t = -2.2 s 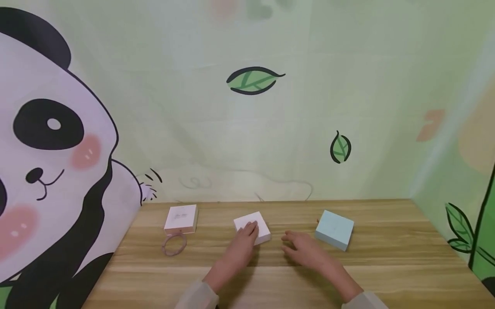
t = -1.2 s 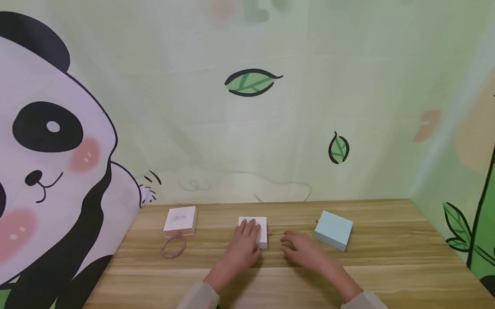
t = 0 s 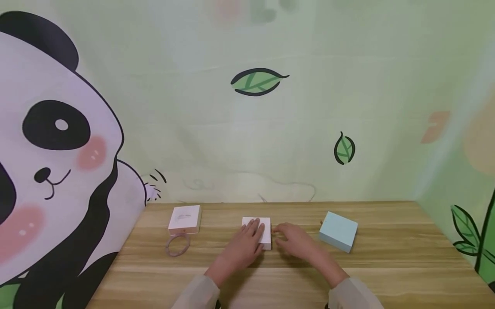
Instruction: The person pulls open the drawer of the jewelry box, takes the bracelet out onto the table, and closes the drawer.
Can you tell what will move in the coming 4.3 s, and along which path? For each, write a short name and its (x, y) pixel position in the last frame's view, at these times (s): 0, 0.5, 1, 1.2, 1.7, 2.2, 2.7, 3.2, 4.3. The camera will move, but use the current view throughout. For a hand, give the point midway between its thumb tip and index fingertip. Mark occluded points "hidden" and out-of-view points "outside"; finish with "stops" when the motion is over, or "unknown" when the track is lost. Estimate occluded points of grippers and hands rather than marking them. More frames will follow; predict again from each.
right hand: (270, 229) (268, 225) (267, 225) (267, 227) (272, 228) (281, 228) (291, 228) (293, 229) (286, 218)

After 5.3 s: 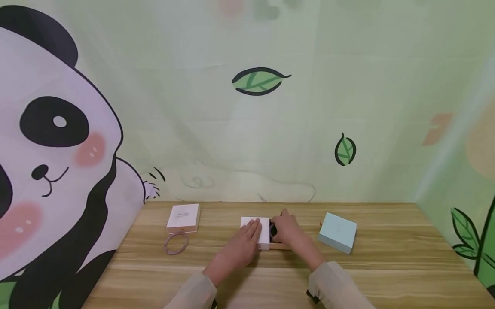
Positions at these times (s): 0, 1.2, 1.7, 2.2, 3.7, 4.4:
purple bangle bracelet: (278, 230) (277, 231) (277, 229) (278, 229) (271, 264) (267, 262)
right hand: (267, 225) (266, 229) (266, 229) (268, 227) (258, 259) (255, 257)

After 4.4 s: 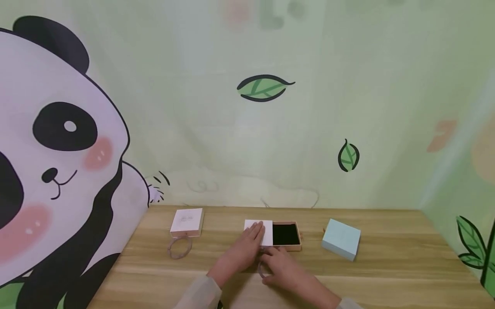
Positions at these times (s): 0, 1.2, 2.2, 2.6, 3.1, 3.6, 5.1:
right hand: (258, 262) (290, 231) (288, 234) (289, 234) (268, 232) (268, 231) (274, 233)

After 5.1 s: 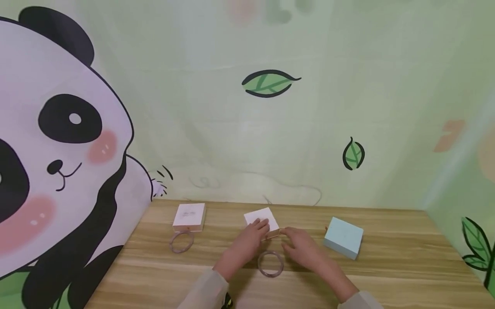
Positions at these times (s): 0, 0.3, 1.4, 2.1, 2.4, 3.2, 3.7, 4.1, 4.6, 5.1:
purple bangle bracelet: (271, 264) (271, 264) (271, 264) (271, 264) (266, 259) (265, 255) (265, 251) stops
right hand: (276, 230) (276, 232) (277, 232) (276, 233) (276, 234) (275, 236) (274, 237) (274, 238) (277, 239) (279, 240)

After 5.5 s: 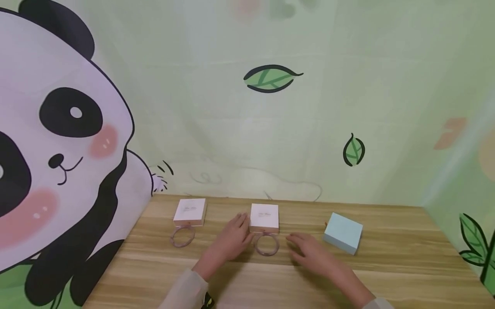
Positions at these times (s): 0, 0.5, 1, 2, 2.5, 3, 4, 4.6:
left hand: (248, 220) (256, 239) (295, 257) (343, 260) (345, 242) (341, 233) stops
right hand: (283, 238) (289, 238) (302, 232) (345, 223) (356, 226) (356, 229) stops

